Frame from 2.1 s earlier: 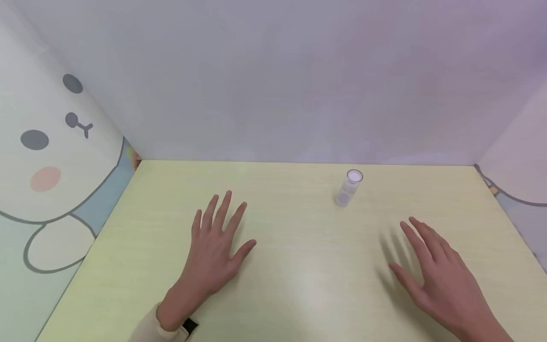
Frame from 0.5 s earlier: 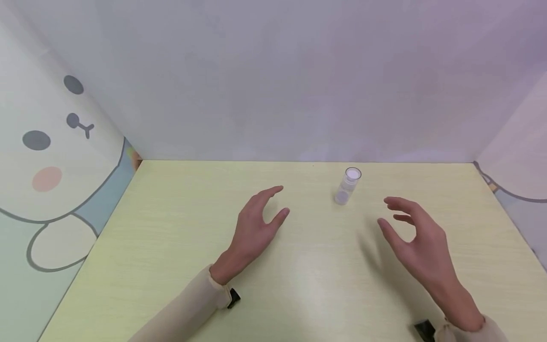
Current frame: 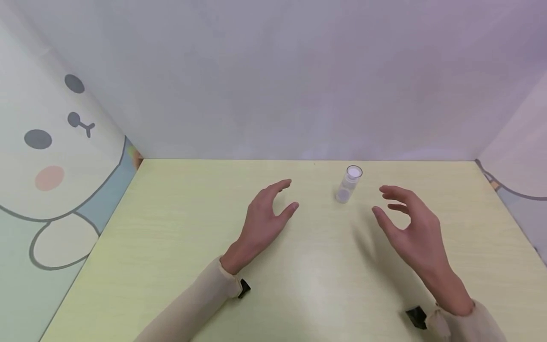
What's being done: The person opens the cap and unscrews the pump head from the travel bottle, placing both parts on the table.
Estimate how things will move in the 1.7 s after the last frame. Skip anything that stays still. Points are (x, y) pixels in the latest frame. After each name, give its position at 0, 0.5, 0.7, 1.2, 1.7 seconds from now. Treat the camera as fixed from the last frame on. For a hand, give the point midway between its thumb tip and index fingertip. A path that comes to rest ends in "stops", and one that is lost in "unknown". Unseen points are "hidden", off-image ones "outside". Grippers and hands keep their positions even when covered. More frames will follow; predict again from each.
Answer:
left hand: (294, 194) (304, 191) (308, 190) (323, 187) (336, 184)
right hand: (383, 203) (375, 193) (375, 189) (367, 181) (362, 177)

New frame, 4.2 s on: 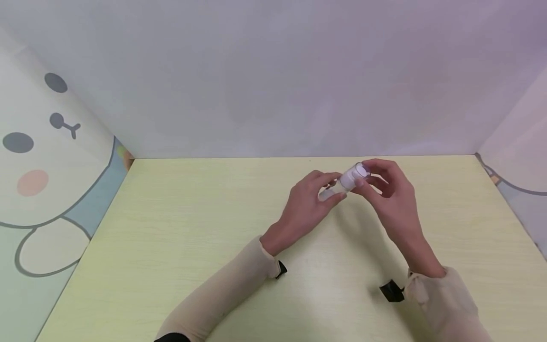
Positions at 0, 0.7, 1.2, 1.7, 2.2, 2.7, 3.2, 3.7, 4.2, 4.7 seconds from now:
clear travel bottle body: (332, 191) (323, 203) (315, 214) (307, 220) (303, 221) (303, 224) (303, 222) (303, 225) (305, 227) (300, 224)
white pump head: (353, 177) (350, 190) (344, 197) (337, 204) (331, 215) (329, 221) (328, 219) (329, 219) (330, 221) (326, 217)
clear plastic cap: (356, 175) (354, 189) (347, 196) (341, 202) (336, 215) (333, 221) (333, 218) (334, 219) (339, 220) (341, 211)
left hand: (347, 189) (342, 201) (333, 210) (325, 218) (317, 224) stops
right hand: (363, 173) (357, 191) (351, 199) (346, 206) (335, 219) (331, 228) (330, 224) (331, 225) (336, 225) (343, 214)

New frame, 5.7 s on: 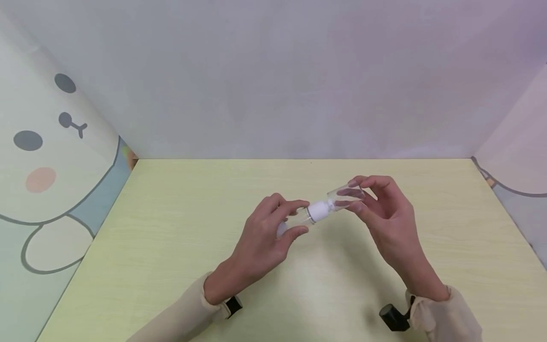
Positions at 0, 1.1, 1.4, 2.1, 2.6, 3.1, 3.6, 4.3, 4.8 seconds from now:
right hand: (358, 198) (349, 193) (346, 196) (346, 202) (347, 205) (347, 204) (347, 202) (337, 208) (336, 209)

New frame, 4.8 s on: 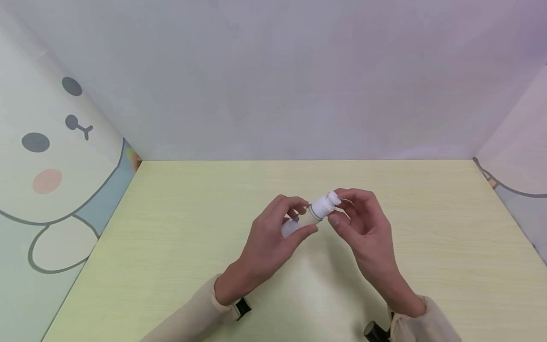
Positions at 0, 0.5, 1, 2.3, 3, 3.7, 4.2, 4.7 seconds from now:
clear travel bottle body: (298, 221) (304, 229) (306, 229) (302, 234) stops
white pump head: (325, 205) (325, 211) (328, 212) (325, 219) stops
left hand: (313, 222) (316, 231) (320, 230) (315, 239) stops
right hand: (337, 209) (329, 214) (329, 214) (330, 224) stops

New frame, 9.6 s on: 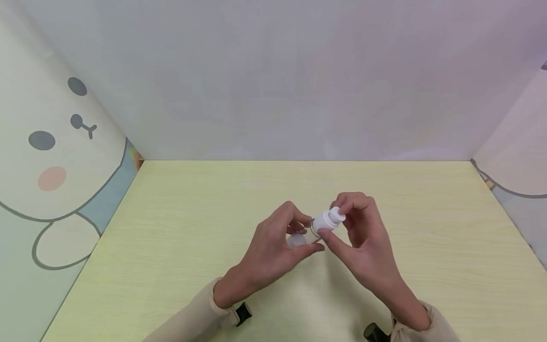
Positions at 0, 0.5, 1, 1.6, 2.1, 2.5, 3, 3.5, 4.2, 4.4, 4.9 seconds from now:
clear travel bottle body: (303, 237) (302, 236) (302, 237) (303, 237) (304, 236) (307, 235) (308, 234) (305, 232) (300, 227) (298, 226) (295, 224)
white pump head: (329, 220) (329, 219) (330, 221) (331, 220) (332, 218) (337, 212) (342, 205) (339, 203) (329, 203) (325, 204) (316, 210)
left hand: (315, 241) (315, 241) (315, 241) (315, 241) (316, 241) (316, 241) (316, 241) (313, 239) (307, 232) (306, 231) (303, 228)
right hand: (332, 225) (333, 224) (332, 225) (333, 223) (335, 223) (340, 216) (346, 210) (340, 204) (328, 204) (324, 204) (312, 213)

